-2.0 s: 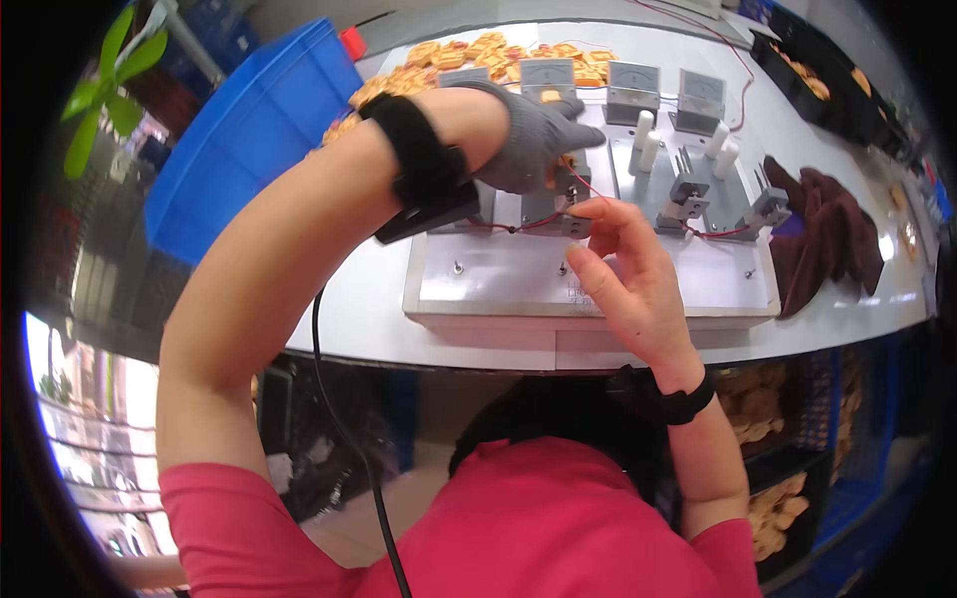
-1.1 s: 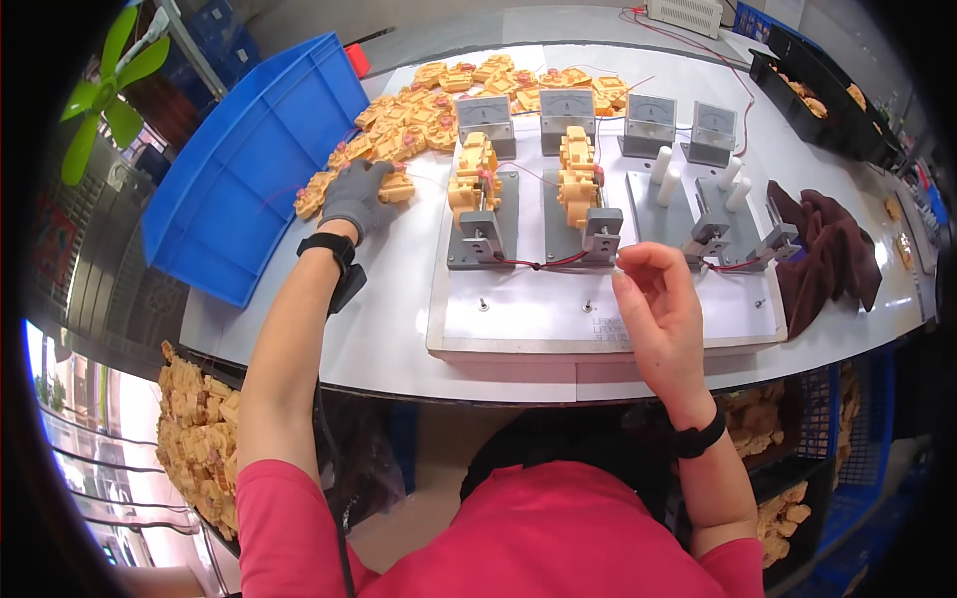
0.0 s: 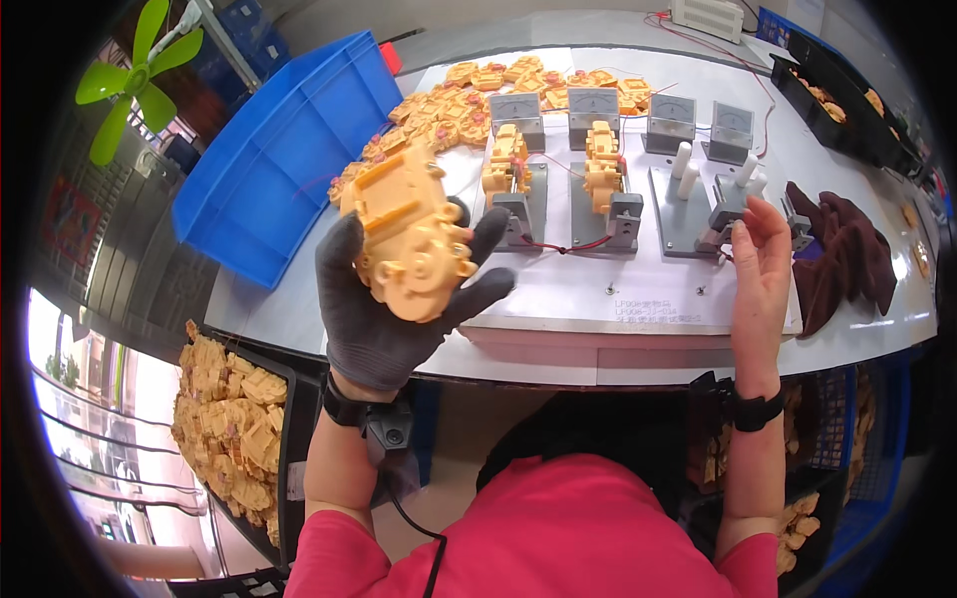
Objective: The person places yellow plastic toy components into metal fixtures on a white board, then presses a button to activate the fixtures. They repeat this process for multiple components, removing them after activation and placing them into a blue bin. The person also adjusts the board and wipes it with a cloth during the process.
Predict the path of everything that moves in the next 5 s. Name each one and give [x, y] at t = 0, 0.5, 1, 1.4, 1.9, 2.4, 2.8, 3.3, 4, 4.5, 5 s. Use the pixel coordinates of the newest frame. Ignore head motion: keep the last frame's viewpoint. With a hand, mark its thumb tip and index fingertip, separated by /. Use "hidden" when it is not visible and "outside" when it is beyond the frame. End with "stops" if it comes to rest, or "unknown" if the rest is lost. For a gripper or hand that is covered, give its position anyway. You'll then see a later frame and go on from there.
yellow plastic toy gearbox: [407, 232] [426, 229] [616, 179] [607, 143] [671, 132] [710, 153] [692, 182] stops
left hand: [333, 218]/[433, 185] [326, 194]/[459, 183] [557, 147]/[589, 143] [561, 146]/[579, 105] [672, 158]/[668, 110] [716, 176]/[720, 135] [684, 188]/[688, 164] [551, 272]/[571, 205] [465, 301]/[477, 276] [471, 308]/[486, 281] [471, 308]/[485, 282]
right hand: [738, 228]/[746, 199] [729, 238]/[730, 215] [712, 243]/[716, 218] [717, 247]/[716, 241] [712, 248]/[711, 239] [712, 249]/[713, 240] [716, 248]/[716, 239] [730, 242]/[741, 221] [713, 295]/[713, 287] stops

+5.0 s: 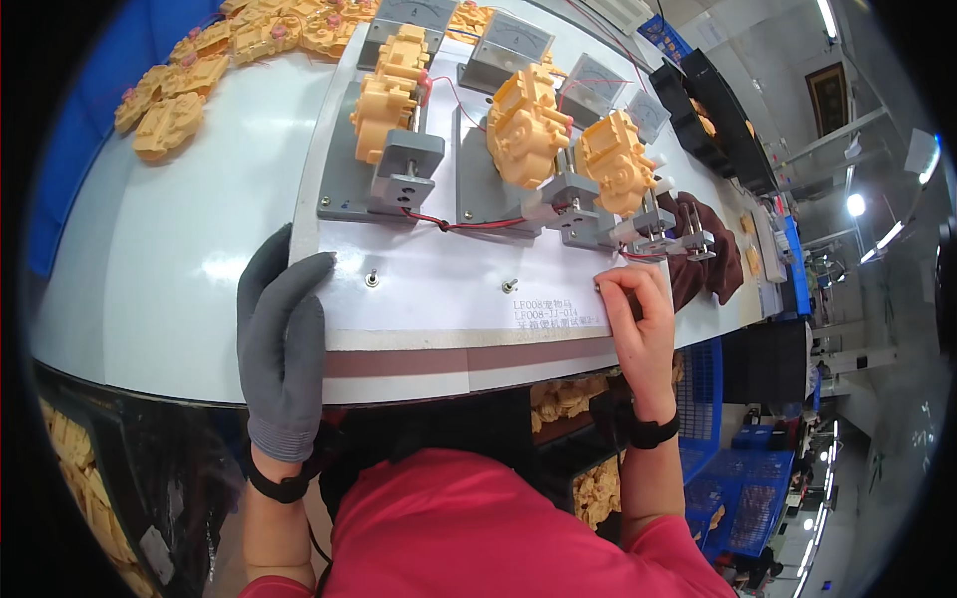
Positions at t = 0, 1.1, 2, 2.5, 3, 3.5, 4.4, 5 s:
left hand: [303, 305]/[321, 261] [304, 310]/[324, 266] [306, 311]/[325, 270] [308, 308]/[326, 270] [309, 309]/[326, 270] [293, 317]/[314, 273] [283, 313]/[302, 269] unknown
right hand: [606, 288]/[606, 281] [610, 287]/[608, 283] [645, 280]/[637, 273] [622, 159]/[635, 142] [624, 153]/[641, 124] [667, 300]/[662, 292] [598, 293]/[601, 279] [598, 292]/[600, 280]

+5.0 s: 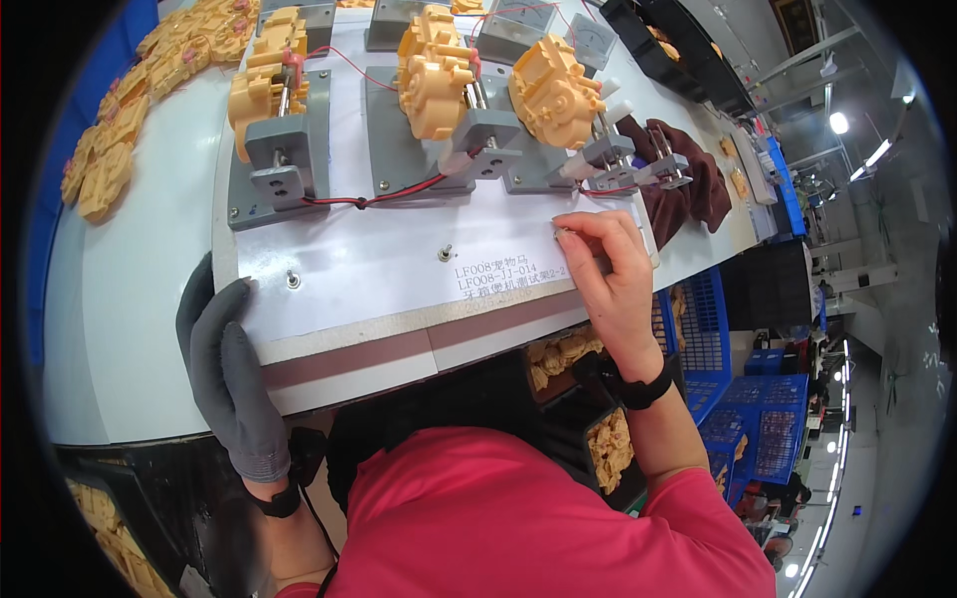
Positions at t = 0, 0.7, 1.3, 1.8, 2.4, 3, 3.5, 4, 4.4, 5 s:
right hand: [564, 240]/[563, 227] [566, 239]/[566, 224] [545, 270]/[551, 233] [470, 263]/[468, 244] [489, 256]/[484, 241] [484, 255]/[484, 246] [473, 261]/[475, 248] [570, 233]/[572, 212] [565, 239]/[572, 228] unknown

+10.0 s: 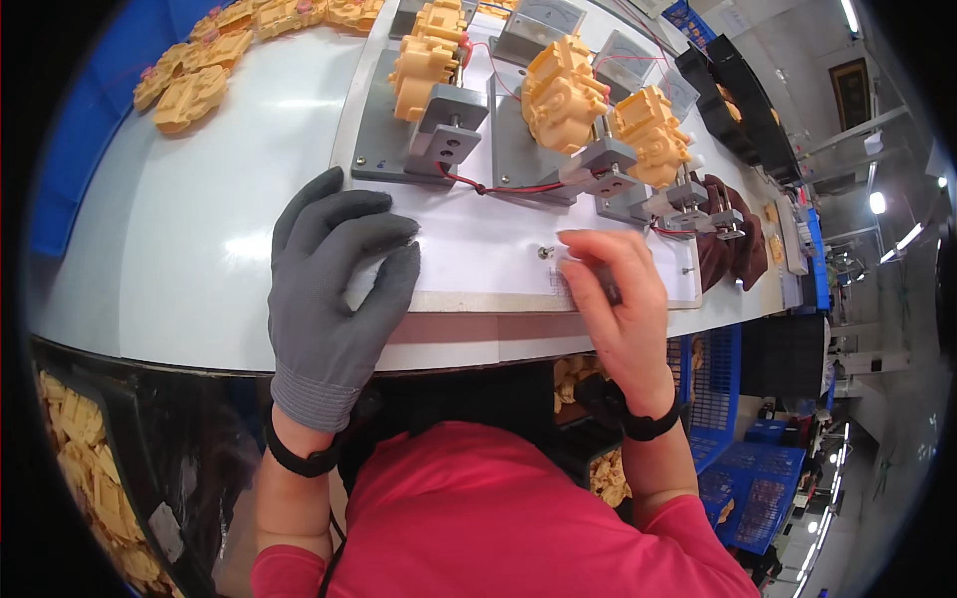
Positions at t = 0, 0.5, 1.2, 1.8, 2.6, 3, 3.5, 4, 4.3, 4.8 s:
right hand: [569, 270]/[575, 241] [551, 265]/[552, 248] [558, 260]/[557, 251] [547, 261]/[550, 250] [539, 262]/[546, 250] [540, 262]/[547, 250] [539, 262]/[547, 251] [538, 262]/[545, 252] [537, 263]/[543, 248] [531, 257]/[542, 251]

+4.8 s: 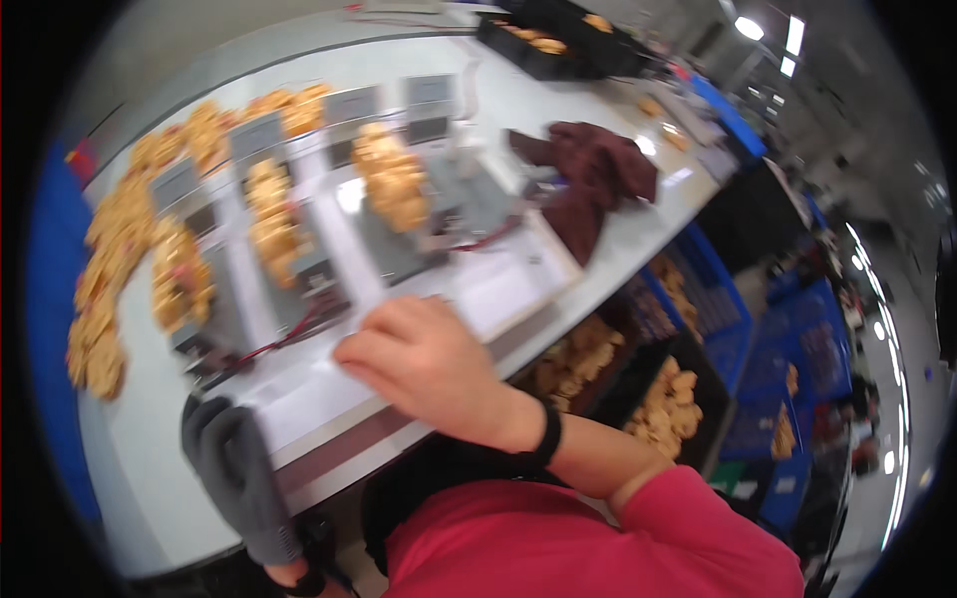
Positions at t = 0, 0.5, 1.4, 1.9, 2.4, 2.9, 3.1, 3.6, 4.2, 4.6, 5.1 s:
yellow plastic toy gearbox: [179, 275] [179, 275] [179, 275] [179, 275] [179, 275] [179, 275] [179, 275] [179, 275] [179, 275] [179, 275] [217, 190]
left hand: [245, 429]/[236, 419] [222, 420]/[215, 401] [260, 423]/[244, 409] [274, 429]/[252, 411] [267, 443]/[253, 429] [250, 455]/[243, 447] [250, 452]/[244, 443] [280, 452]/[260, 437] [275, 435]/[260, 422] [146, 276]/[165, 247] [237, 206]/[229, 195]
right hand: [354, 365]/[355, 357] [336, 365]/[349, 362] [355, 358]/[354, 352] [375, 349]/[359, 333] [374, 365]/[352, 348] [367, 375]/[347, 356] [369, 373]/[347, 354] [384, 371]/[353, 349] [381, 359]/[359, 343] [235, 397]/[204, 334] [240, 369]/[222, 335]

